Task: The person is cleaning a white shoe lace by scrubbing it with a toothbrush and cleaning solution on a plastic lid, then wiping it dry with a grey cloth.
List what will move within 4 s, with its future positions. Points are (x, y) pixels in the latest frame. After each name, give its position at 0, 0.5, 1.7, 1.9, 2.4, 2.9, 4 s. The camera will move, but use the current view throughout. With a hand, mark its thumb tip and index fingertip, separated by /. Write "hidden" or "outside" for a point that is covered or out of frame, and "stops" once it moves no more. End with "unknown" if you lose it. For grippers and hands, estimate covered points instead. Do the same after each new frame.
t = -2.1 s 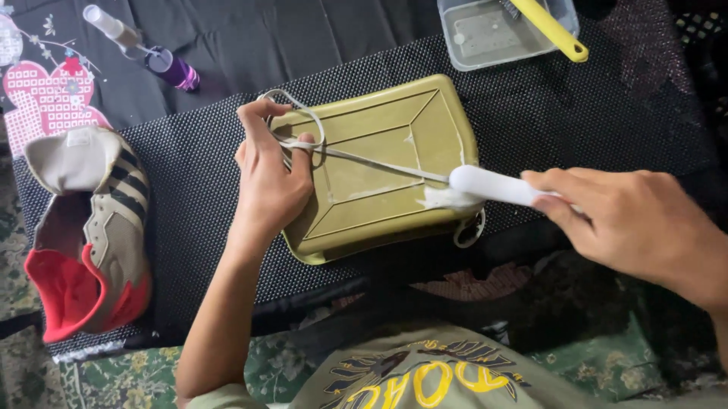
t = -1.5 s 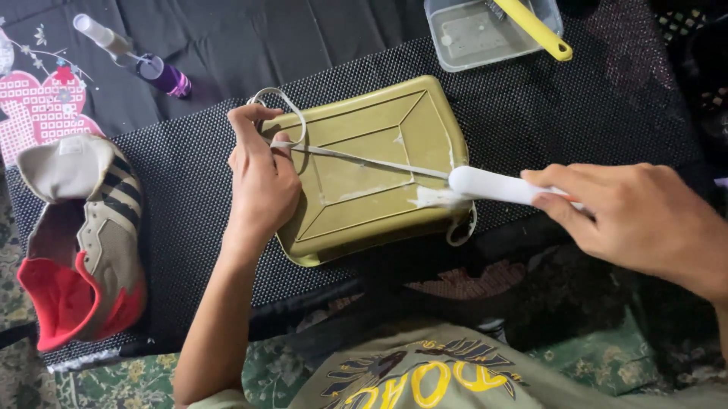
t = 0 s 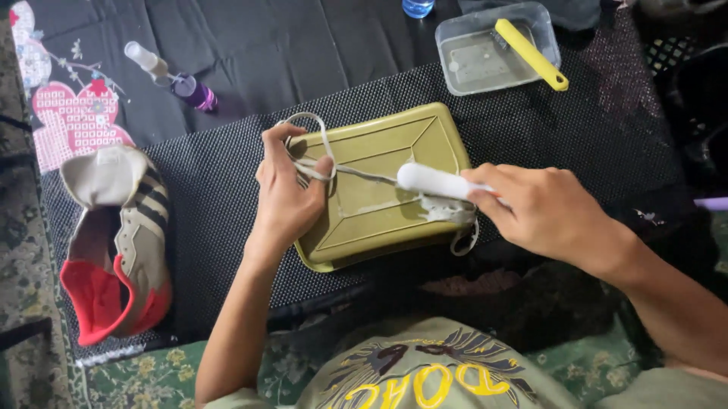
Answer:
white scrub brush: (450, 186) (503, 195) (485, 190) (449, 189) (449, 183) (466, 174) (469, 188)
white shoelace: (332, 167) (322, 169) (321, 165) (321, 166) (319, 167) (327, 168) (300, 163)
left hand: (326, 163)/(302, 138) (304, 164)/(296, 142) (296, 159)/(295, 141) (297, 160)/(295, 142) (294, 161)/(293, 142) (308, 184)/(308, 124) (371, 194)/(370, 191)
right hand: (476, 196)/(468, 179) (531, 209)/(522, 185) (513, 198)/(504, 178) (471, 198)/(480, 185) (472, 191)/(478, 179) (495, 182)/(490, 167) (494, 198)/(485, 175)

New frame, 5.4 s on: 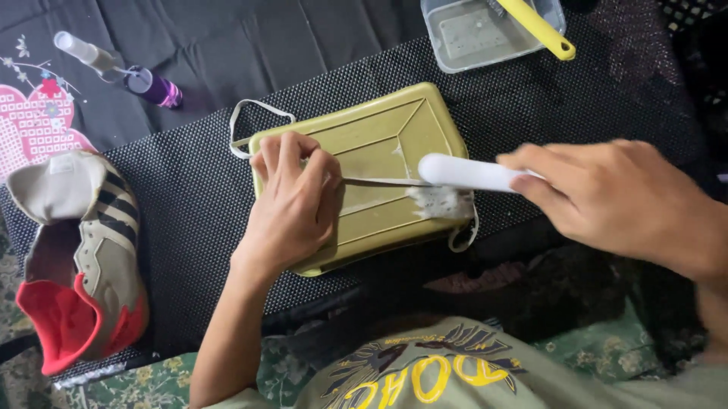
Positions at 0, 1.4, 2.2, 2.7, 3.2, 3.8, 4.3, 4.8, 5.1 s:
white scrub brush: (482, 176) (451, 164) (455, 180) (449, 182) (450, 178) (446, 178) (438, 175) (466, 170) (503, 180)
white shoelace: (296, 168) (278, 170) (294, 173) (293, 173) (289, 180) (292, 189) (290, 188) (299, 182) (298, 180)
left hand: (336, 183)/(329, 173) (375, 190)/(375, 178) (357, 187)/(364, 182) (368, 193)/(361, 184) (357, 202)/(351, 189) (340, 207)/(335, 194) (340, 210)/(333, 196) (334, 206)/(320, 189) (336, 206)/(316, 189)
right hand: (521, 182)/(508, 163) (481, 172)/(481, 158) (486, 189)/(475, 161) (476, 189)/(477, 175) (478, 187)/(480, 175) (475, 186)/(475, 174) (467, 185)/(465, 169) (494, 179)/(491, 164) (533, 192)/(529, 170)

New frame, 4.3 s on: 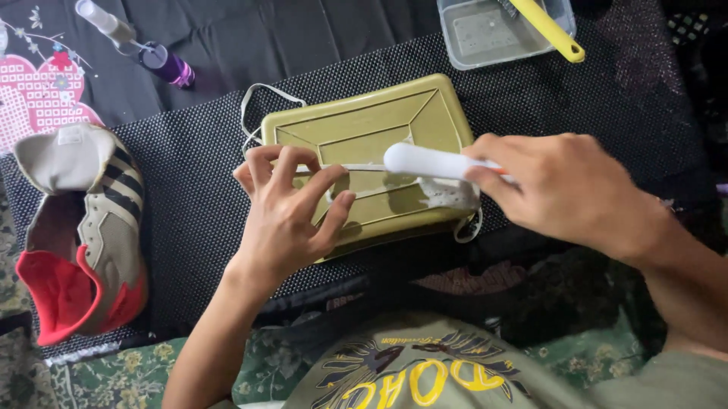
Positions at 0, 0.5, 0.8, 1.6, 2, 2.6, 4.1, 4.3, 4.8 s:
white scrub brush: (447, 166) (475, 161) (510, 175) (514, 163) (464, 173) (500, 176) (465, 159) (489, 174) (452, 170)
white shoelace: (303, 168) (312, 164) (311, 162) (306, 155) (286, 169) (327, 161) (326, 156) (314, 158) (300, 151)
left hand: (351, 193)/(344, 180) (345, 190)/(331, 173) (346, 190)/(327, 172) (339, 185)/(302, 173) (375, 199)/(378, 164) (369, 201)/(359, 162) (329, 197)/(322, 160) (317, 196)/(310, 163) (313, 195)/(294, 150)
right hand: (476, 176)/(474, 161) (502, 172)/(500, 157) (539, 187)/(535, 166) (542, 171)/(545, 153) (497, 187)/(492, 161) (533, 188)/(526, 162) (491, 171)/(495, 159) (518, 186)/(517, 170) (479, 181)/(485, 170)

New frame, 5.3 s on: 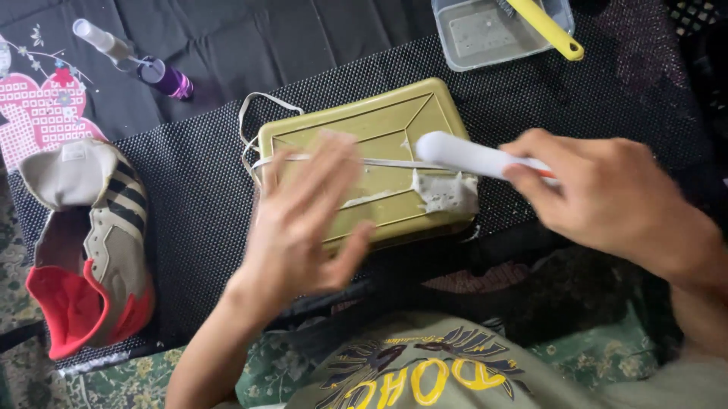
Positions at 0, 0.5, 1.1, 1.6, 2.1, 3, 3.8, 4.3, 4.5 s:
white scrub brush: (483, 160) (522, 178) (523, 179) (521, 184) (504, 183) (487, 173) (431, 153) (500, 177) (459, 155)
white shoelace: (296, 158) (302, 155) (287, 159) (286, 157) (277, 157) (263, 149) (271, 129) (274, 126) (277, 128)
left hand: (369, 221)/(362, 159) (378, 240)/(374, 172) (350, 228)/(340, 166) (342, 223)/(331, 166) (334, 221)/(310, 160) (324, 212)/(283, 152) (364, 219)/(356, 157) (371, 211)/(350, 156) (377, 205)/(352, 153)
right hand: (514, 174)/(513, 159) (550, 192)/(551, 176) (550, 191)/(547, 173) (546, 195)/(536, 182) (534, 194)/(526, 183) (516, 183)/(528, 171) (462, 158)/(461, 148) (536, 193)/(539, 174) (493, 165)/(496, 154)

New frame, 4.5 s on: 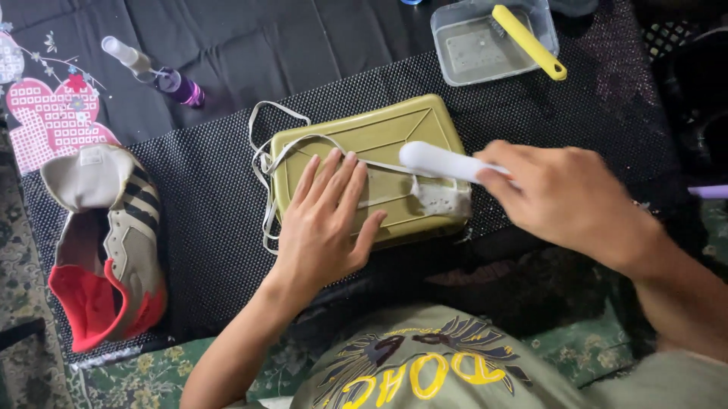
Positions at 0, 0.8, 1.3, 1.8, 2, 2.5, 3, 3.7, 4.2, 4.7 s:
white scrub brush: (457, 167) (474, 187) (533, 93) (584, 9) (571, 14) (571, 21) (591, 41) stops
white shoelace: (296, 142) (301, 138) (302, 138) (311, 130) (315, 124) (317, 124) (306, 129) (300, 136) (298, 135) (306, 133)
yellow-handled brush: (529, 42) (529, 42) (529, 42) (529, 42) (529, 42) (529, 42) (516, 48) (490, 63) stops
grey cloth with yellow underside: (572, 7) (572, 7) (572, 7) (572, 7) (572, 7) (572, 7) (572, 7) (572, 7) outside (529, 41)
left hand: (384, 212)/(363, 165) (376, 202)/(364, 162) (385, 189)/(380, 161) (402, 184)/(405, 167) (409, 175)/(407, 166) (410, 176)/(408, 164) (406, 174)/(406, 163) (397, 187)/(404, 164) (412, 182)/(405, 169) (414, 170)/(403, 173)
right hand: (488, 177)/(490, 167) (506, 200)/(501, 184) (543, 124)/(544, 106) (588, 33)/(592, 7) (576, 33)/(575, 11) (574, 36)/(577, 4) (521, 70)/(532, 55) outside outside unknown

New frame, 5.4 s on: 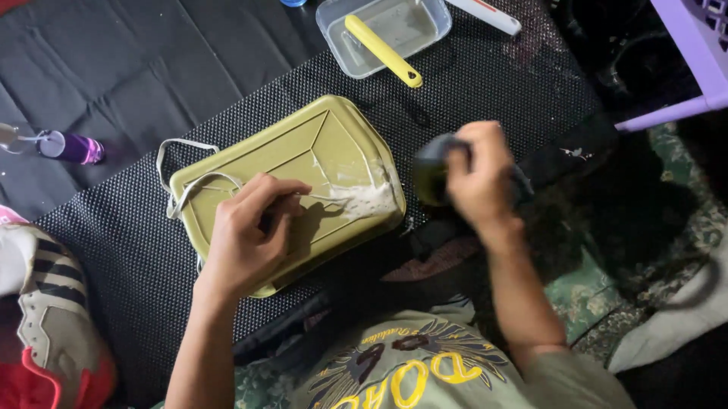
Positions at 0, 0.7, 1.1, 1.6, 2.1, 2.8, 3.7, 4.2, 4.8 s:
white shoelace: (205, 180) (219, 165) (229, 164) (194, 176) (192, 183) (182, 182) (176, 198) (148, 202) (164, 198)
grey cloth with yellow underside: (446, 168) (546, 146) (592, 142) (435, 194) (451, 189) (363, 169) (351, 185) (307, 190) (341, 172)
left hand: (294, 203)/(311, 194) (293, 198)/(307, 190) (297, 194)/(311, 187) (289, 194)/(303, 187) (296, 197)/(301, 188) (272, 188)/(280, 186) (250, 188)/(261, 188) (186, 177)/(203, 176) (213, 168)/(220, 178)
right hand: (455, 145)/(456, 143) (561, 118)/(568, 123) (613, 120)/(622, 126) (416, 227)/(417, 213) (461, 200)/(465, 187) (343, 197)/(333, 155) (336, 217)/(324, 180) (270, 264)/(249, 220) (304, 228)/(324, 161)

